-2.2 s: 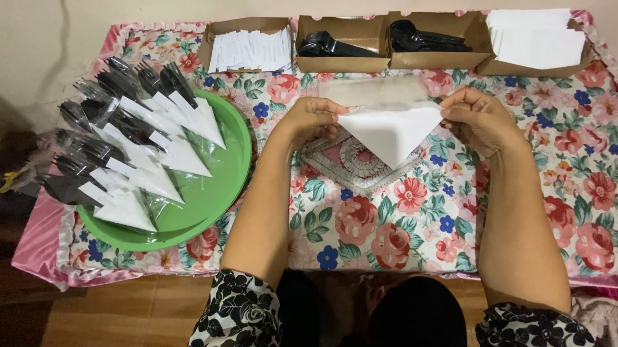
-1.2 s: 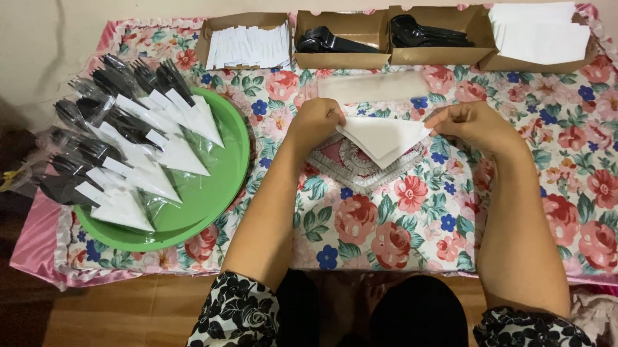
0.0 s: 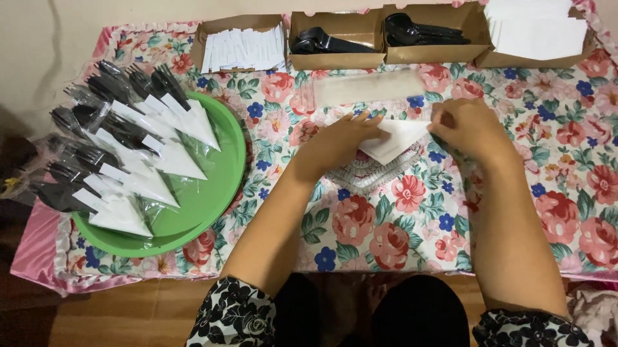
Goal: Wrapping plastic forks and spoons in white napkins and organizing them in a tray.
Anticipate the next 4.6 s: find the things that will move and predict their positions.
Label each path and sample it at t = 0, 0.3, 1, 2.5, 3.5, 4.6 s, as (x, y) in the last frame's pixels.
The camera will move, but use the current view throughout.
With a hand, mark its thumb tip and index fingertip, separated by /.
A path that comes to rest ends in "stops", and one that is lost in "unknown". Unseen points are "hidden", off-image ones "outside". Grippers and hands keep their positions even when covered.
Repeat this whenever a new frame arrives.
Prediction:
white paper napkin: (394, 138) (391, 138) (393, 147) (399, 157) (396, 156) (413, 182)
left hand: (351, 145)/(383, 138) (355, 147)/(388, 141) (367, 127)/(385, 114) (388, 133)/(374, 138) (391, 131)/(389, 127) (416, 156)/(416, 163)
right hand: (429, 126)/(435, 123) (410, 126)/(415, 120) (421, 129)/(415, 122) (415, 180)/(403, 175) (415, 187)/(402, 182) (417, 179)/(423, 182)

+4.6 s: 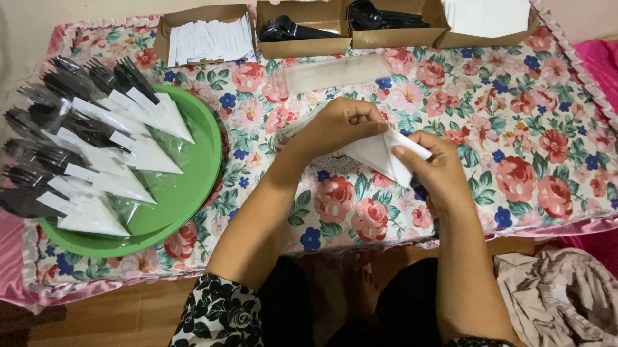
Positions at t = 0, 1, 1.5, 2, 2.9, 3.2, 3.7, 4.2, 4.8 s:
white paper napkin: (386, 153) (378, 184) (372, 180) (381, 177) (393, 169) (399, 165) (400, 165) (422, 137) (456, 140)
left hand: (386, 127)/(387, 134) (376, 166)/(380, 168) (375, 157)/(378, 164) (364, 157)/(374, 155) (376, 165)/(377, 159) (377, 164)/(378, 160) (377, 168)/(384, 159) (383, 135)/(383, 137) (419, 156)/(406, 154)
right hand: (389, 150)/(395, 153) (398, 184)/(402, 174) (383, 194)/(387, 192) (391, 193)/(393, 194) (387, 195)/(401, 188) (397, 182)/(409, 189) (403, 180)/(417, 169) (425, 162)/(461, 137) (437, 146)/(440, 147)

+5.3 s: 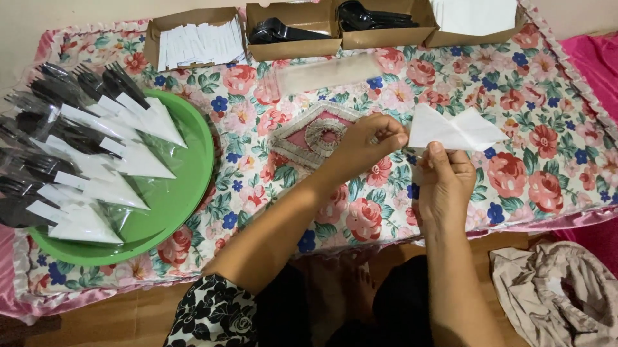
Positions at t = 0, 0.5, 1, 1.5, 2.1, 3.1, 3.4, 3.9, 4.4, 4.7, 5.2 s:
white paper napkin: (452, 131) (455, 131) (450, 132) (439, 125) (421, 133) (413, 137) (418, 140) (405, 151) (398, 140) (406, 144) (413, 148)
left hand: (407, 140)/(405, 143) (411, 145)/(405, 134) (415, 146)/(424, 121) (412, 152)/(418, 135) (418, 163)/(421, 141) (402, 159)/(412, 152) (404, 164)/(420, 145) (414, 189)/(416, 185) (425, 157)/(412, 151) (401, 165)/(402, 145) (398, 164)/(409, 143)
right hand: (435, 145)/(436, 148) (437, 140)/(438, 148) (424, 134)/(431, 144) (428, 138)/(432, 145) (416, 145)/(423, 153) (406, 147)/(405, 156) (414, 143)/(417, 139) (412, 147)/(409, 149) (434, 143)/(438, 126) (409, 166)/(416, 149) (400, 156)/(412, 157)

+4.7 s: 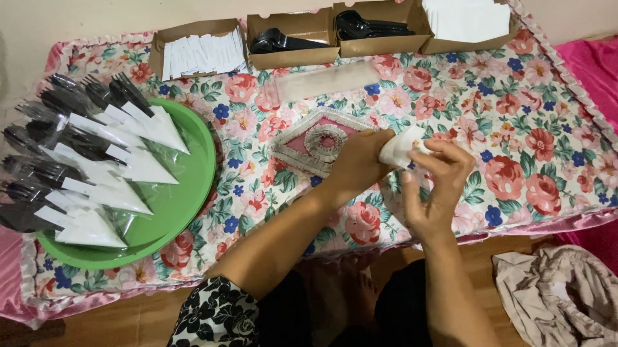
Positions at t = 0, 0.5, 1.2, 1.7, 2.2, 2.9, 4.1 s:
white paper napkin: (402, 147) (408, 151) (365, 116) (380, 119) (385, 124) (379, 121) (361, 119)
left hand: (398, 168)/(399, 149) (395, 167)/(405, 147) (406, 129)/(394, 132) (401, 140)/(399, 137) (410, 161)/(410, 150) (411, 146)/(407, 141) (393, 127)/(417, 126)
right hand: (404, 169)/(410, 152) (396, 159)/(407, 160) (367, 169)/(375, 161) (378, 165)/(382, 175) (373, 166)/(373, 170) (380, 167)/(380, 174) (377, 167)/(376, 165)

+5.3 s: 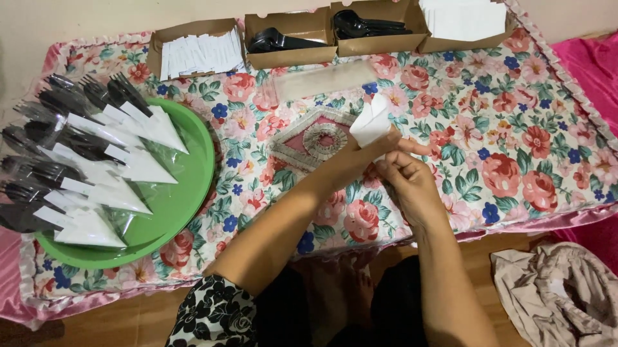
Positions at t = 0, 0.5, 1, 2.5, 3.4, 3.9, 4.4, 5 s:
white paper napkin: (372, 122) (407, 114) (412, 121) (411, 125) (419, 132) (406, 120) (408, 125) (411, 127)
left hand: (412, 144)/(416, 137) (402, 140)/(395, 145) (402, 142)/(396, 148) (396, 146)/(396, 148) (402, 152)/(399, 151) (396, 137)/(391, 142) (397, 143)/(396, 145) (397, 143)/(392, 146)
right hand: (376, 156)/(376, 165) (402, 148)/(400, 153) (408, 146)/(412, 144) (408, 146)/(412, 148) (419, 145)/(419, 151) (399, 149)/(405, 143) (407, 148)/(406, 154) (408, 146)/(410, 150)

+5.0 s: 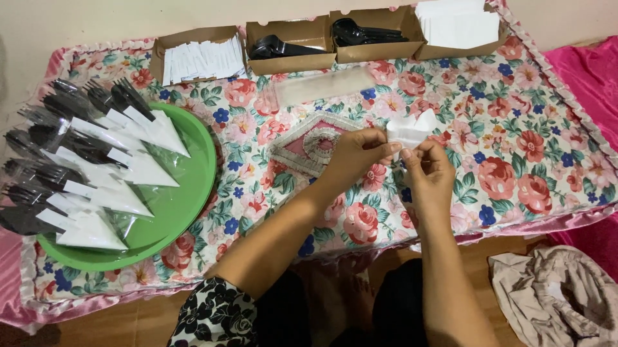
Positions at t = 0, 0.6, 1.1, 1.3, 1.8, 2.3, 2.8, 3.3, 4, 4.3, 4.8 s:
white paper napkin: (409, 131) (395, 110) (272, 67) (271, 66) (284, 58) (288, 64) (293, 65) (299, 63) (302, 65) (299, 68) (241, 68)
black plastic spoon: hidden hidden hidden hidden hidden hidden (360, 22) outside (298, 34) (291, 39) (231, 40)
left hand: (396, 146)/(391, 149) (380, 138)/(377, 135) (285, 86)/(283, 91) (284, 86)/(283, 89) (292, 80)/(292, 83) (292, 85)/(292, 70) (295, 94)/(296, 87) (301, 89)/(300, 83) (310, 77)/(308, 72) (308, 75)/(306, 66) (257, 72)/(245, 69)
right hand: (406, 149)/(408, 153) (392, 136)/(398, 142) (337, 88)/(337, 82) (342, 98)/(343, 95) (360, 45)/(363, 38) (366, 39)/(359, 45) (362, 20)/(363, 28) outside (293, 30)/(290, 24) (288, 36)/(293, 39) (269, 46)/(267, 44)

